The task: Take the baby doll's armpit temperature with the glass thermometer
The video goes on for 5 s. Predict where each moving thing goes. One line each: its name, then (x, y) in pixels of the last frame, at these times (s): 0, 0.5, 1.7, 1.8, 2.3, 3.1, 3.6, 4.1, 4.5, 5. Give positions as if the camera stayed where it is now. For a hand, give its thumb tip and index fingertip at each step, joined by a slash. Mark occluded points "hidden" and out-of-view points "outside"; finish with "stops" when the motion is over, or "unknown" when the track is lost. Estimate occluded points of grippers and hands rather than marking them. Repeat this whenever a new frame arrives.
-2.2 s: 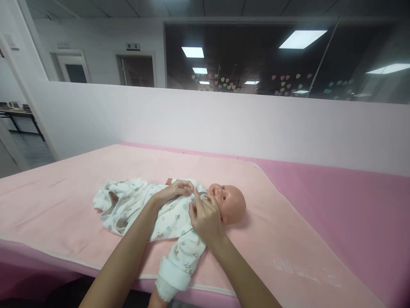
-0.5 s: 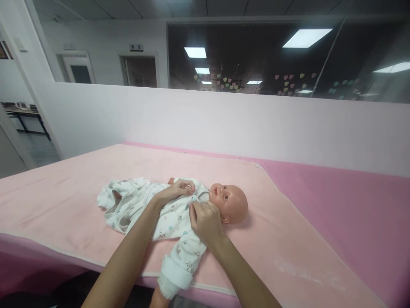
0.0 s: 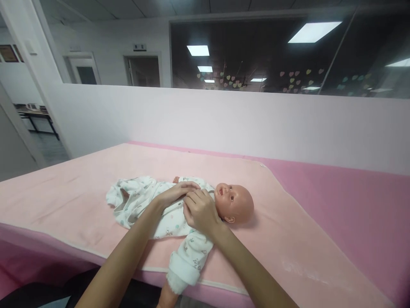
left hand: (196, 190)/(200, 188) (184, 197)/(184, 197) (186, 209)/(191, 204) (186, 209)/(191, 204) (186, 202)/(189, 202) (184, 202)/(185, 197) (184, 202)/(186, 198) (184, 202)/(185, 200) (183, 202)/(180, 196) (183, 200)/(181, 199)
right hand: (186, 203)/(186, 205) (188, 204)/(187, 206) (193, 205)/(193, 208) (193, 205)/(193, 208) (190, 201)/(191, 205) (190, 199)/(187, 199) stops

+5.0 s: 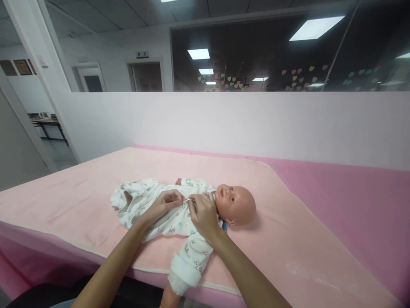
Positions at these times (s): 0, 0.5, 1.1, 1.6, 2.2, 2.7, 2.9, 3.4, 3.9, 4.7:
glass thermometer in clear case with blue cap: (225, 228) (225, 228) (225, 228) (225, 228) (225, 228) (225, 228) (225, 228) (225, 228) (223, 229) (239, 250)
white patterned baby onesie: (170, 220) (170, 220) (170, 219) (168, 219) (170, 218) (170, 218) (169, 218) (168, 218) (165, 212) (165, 212)
left hand: (184, 201)/(182, 200) (185, 204)/(187, 201) (174, 217)/(182, 202) (168, 211)/(170, 200) (166, 210)/(171, 206) (165, 209)/(168, 209) (166, 209)/(170, 208) (167, 209)/(169, 206) (173, 197)/(176, 195) (208, 187)/(210, 190)
right hand: (191, 199)/(189, 202) (190, 203)/(187, 202) (188, 207)/(185, 200) (172, 207)/(171, 205) (171, 207)/(171, 209) (171, 207)/(171, 209) (171, 206)/(172, 207) (173, 205)/(172, 207) (224, 236)/(217, 234) (260, 241)/(262, 258)

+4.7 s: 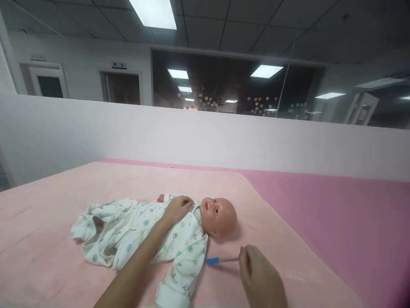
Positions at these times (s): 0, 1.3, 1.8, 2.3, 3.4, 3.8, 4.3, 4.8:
glass thermometer in clear case with blue cap: (227, 259) (241, 242) (250, 230) (242, 221) (237, 231) (260, 238) (240, 232) (222, 256)
right hand: (243, 248)/(246, 264) (253, 226)/(269, 258) (253, 220)/(271, 250) (253, 209)/(272, 234) (249, 211)/(267, 236) (246, 213)/(266, 235) (247, 216)/(266, 237) (228, 248)/(231, 263)

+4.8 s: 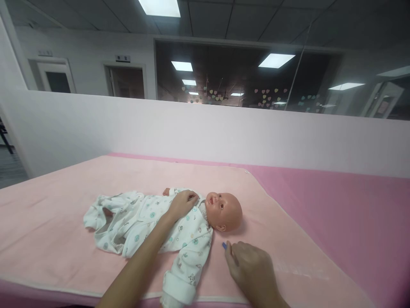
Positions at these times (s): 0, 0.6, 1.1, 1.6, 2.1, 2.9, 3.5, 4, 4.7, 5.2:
glass thermometer in clear case with blue cap: (227, 250) (222, 244) stops
left hand: (196, 197)/(199, 198) (194, 212)/(195, 211) (182, 209)/(189, 206) (189, 209)/(194, 209) (193, 206)/(196, 209) (194, 207)/(194, 211) (190, 208)/(199, 208) (190, 208)/(195, 210) (188, 208)/(196, 209) (191, 211)/(196, 207)
right hand: (233, 242)/(235, 257) (230, 250)/(231, 262) (185, 208)/(182, 207) (192, 215)/(183, 204) (194, 211)/(187, 202) (193, 213)/(186, 202) (190, 213)/(182, 205) (188, 213)/(181, 206) (189, 212)/(181, 207) (193, 216)/(182, 203)

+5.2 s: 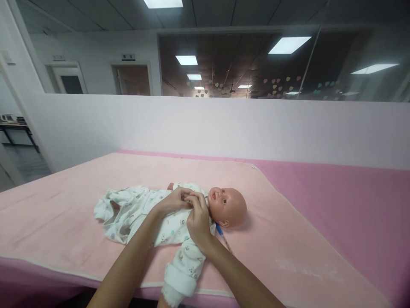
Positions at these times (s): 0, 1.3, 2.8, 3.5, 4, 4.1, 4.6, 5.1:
left hand: (193, 206)/(198, 202) (176, 209)/(176, 209) (163, 212)/(166, 209) (157, 208)/(156, 211) (161, 213)/(163, 205) (160, 211)/(162, 205) (160, 207)/(160, 209) (161, 207)/(161, 203)
right hand: (196, 211)/(184, 198) (178, 212)/(173, 209) (180, 209)/(176, 211) (181, 208)/(176, 210) stops

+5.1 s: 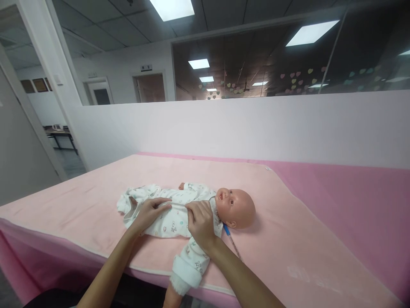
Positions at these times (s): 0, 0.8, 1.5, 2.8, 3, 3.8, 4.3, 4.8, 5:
white patterned baby onesie: (172, 220) (172, 219) (172, 220) (173, 216) (172, 217) (166, 213) (167, 213) (176, 218) (179, 214)
left hand: (171, 204)/(172, 201) (170, 203)/(171, 203) (171, 206)/(172, 202) (205, 201)/(207, 199) (205, 195)/(207, 195) (202, 180)/(205, 182) (199, 185)/(199, 186) (199, 193)/(199, 182) (199, 187)/(197, 187)
right hand: (191, 207)/(185, 208) (190, 207)/(185, 209) (190, 207)/(186, 210) (248, 259)/(245, 257) (252, 263)/(246, 266) (217, 192)/(213, 195) (207, 190)/(205, 194) (206, 197)/(206, 202) (215, 199)/(212, 202)

